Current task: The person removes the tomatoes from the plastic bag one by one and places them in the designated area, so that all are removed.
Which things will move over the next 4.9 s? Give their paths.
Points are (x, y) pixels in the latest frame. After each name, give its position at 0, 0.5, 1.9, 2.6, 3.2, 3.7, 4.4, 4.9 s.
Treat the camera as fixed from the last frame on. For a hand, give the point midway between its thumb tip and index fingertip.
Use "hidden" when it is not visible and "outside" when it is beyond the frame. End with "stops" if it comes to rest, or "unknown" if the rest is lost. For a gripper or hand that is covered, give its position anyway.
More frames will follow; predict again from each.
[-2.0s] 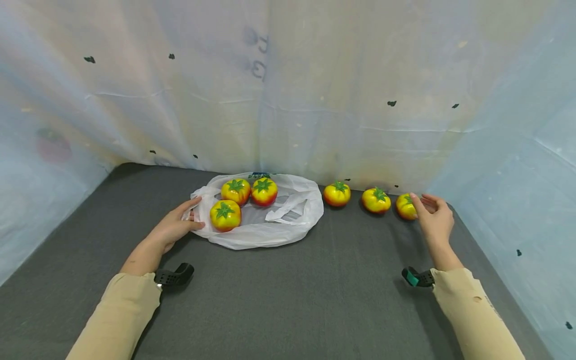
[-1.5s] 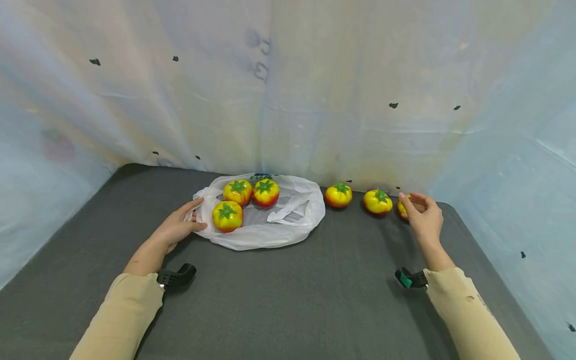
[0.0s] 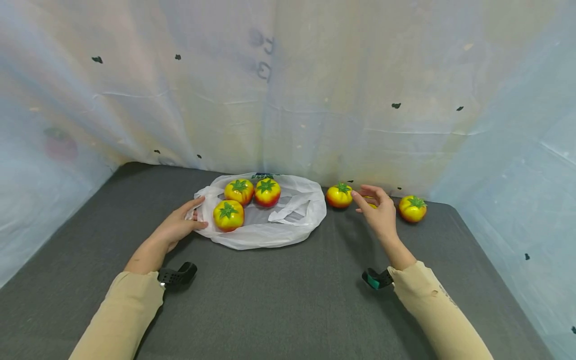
right hand: (354, 190) (338, 190) (290, 190) (272, 187) (266, 187) (264, 188) (268, 191) (273, 195)

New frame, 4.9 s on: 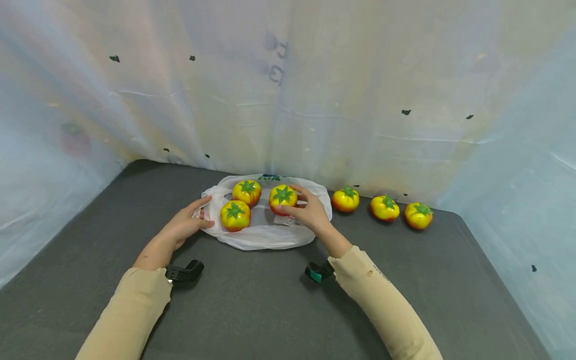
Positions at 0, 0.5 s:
right hand: (280, 197) (291, 200)

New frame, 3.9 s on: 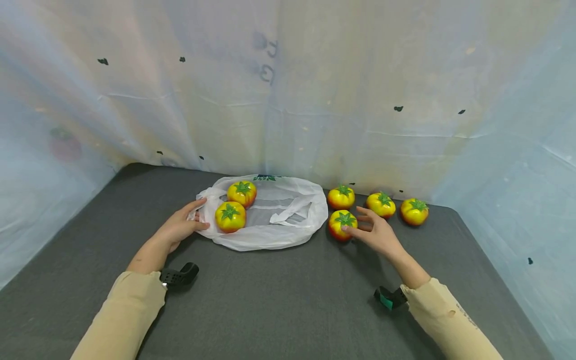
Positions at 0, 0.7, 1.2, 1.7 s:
right hand: (347, 217) (344, 197) (323, 193) (294, 193)

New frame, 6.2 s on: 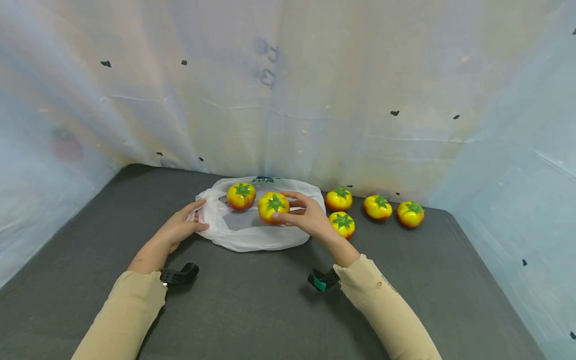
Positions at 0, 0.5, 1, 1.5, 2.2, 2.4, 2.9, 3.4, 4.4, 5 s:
yellow-red tomato: (274, 208) (290, 211) (309, 212) (326, 209) (352, 206) (360, 207) (369, 214) (371, 223) (378, 230) (376, 231)
right hand: (274, 205) (291, 207) (310, 208) (328, 206) (355, 202) (362, 203) (373, 209) (373, 218) (381, 225) (388, 212)

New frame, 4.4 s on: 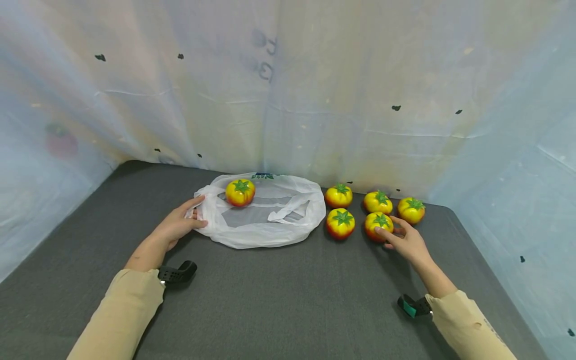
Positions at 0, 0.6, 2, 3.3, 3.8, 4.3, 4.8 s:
right hand: (381, 222) (388, 209) (343, 188) (295, 189) (277, 189) (259, 187) (245, 186)

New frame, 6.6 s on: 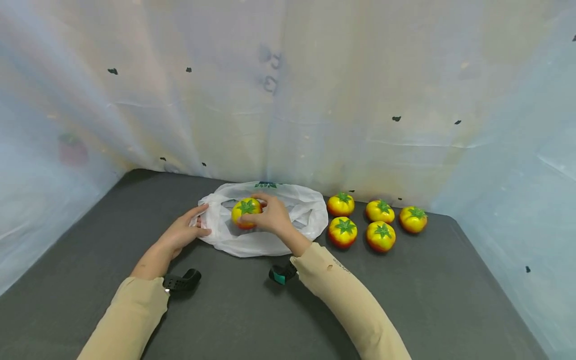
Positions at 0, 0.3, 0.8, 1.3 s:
yellow-red tomato: (247, 213) (261, 210) (280, 209) (296, 211)
right hand: (241, 208) (256, 204) (276, 204) (291, 206)

